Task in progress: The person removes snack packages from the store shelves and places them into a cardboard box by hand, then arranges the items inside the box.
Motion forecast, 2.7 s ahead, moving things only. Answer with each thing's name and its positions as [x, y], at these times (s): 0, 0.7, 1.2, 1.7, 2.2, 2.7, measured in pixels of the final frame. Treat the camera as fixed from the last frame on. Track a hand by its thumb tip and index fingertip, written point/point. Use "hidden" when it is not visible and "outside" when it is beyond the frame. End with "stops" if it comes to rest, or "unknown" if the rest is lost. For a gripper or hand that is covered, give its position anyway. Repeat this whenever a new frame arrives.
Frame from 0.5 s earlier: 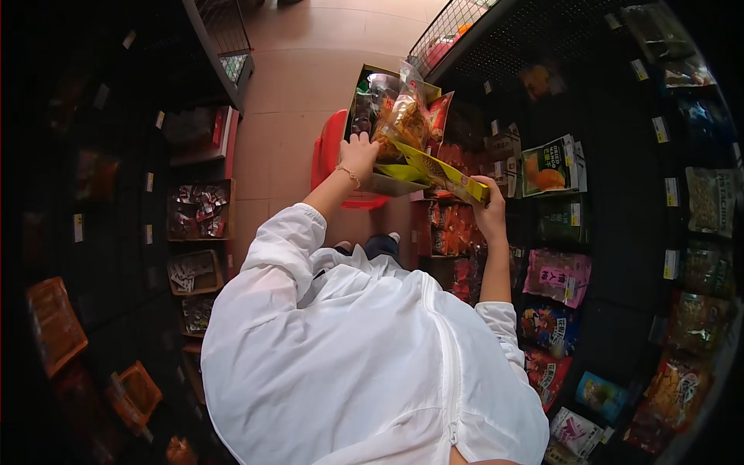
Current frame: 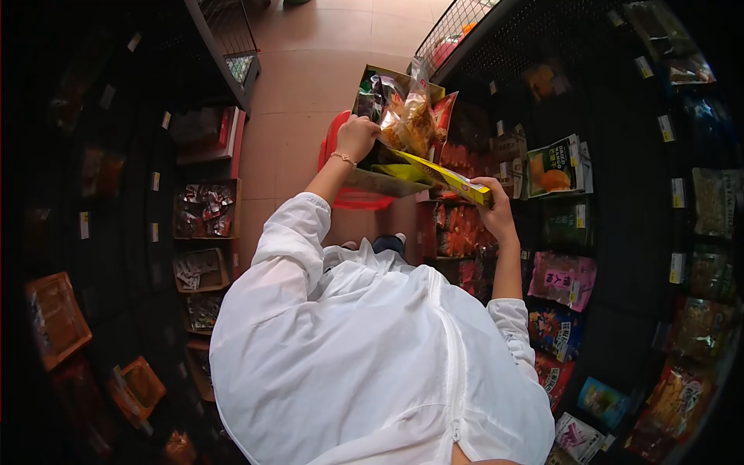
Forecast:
yellow snack bag: [443, 176] [412, 153] [409, 151] [402, 157] [399, 153] [396, 153]
left hand: [377, 134]/[378, 133] [380, 126]/[380, 123] [372, 135]/[380, 129] [390, 160]/[397, 147] [373, 148]/[373, 147] [374, 149]/[375, 148]
right hand: [476, 198]/[477, 182] [441, 163]/[430, 143] [425, 162]/[424, 143] [413, 163]/[409, 147] [417, 165]/[416, 148] [416, 158]/[413, 149]

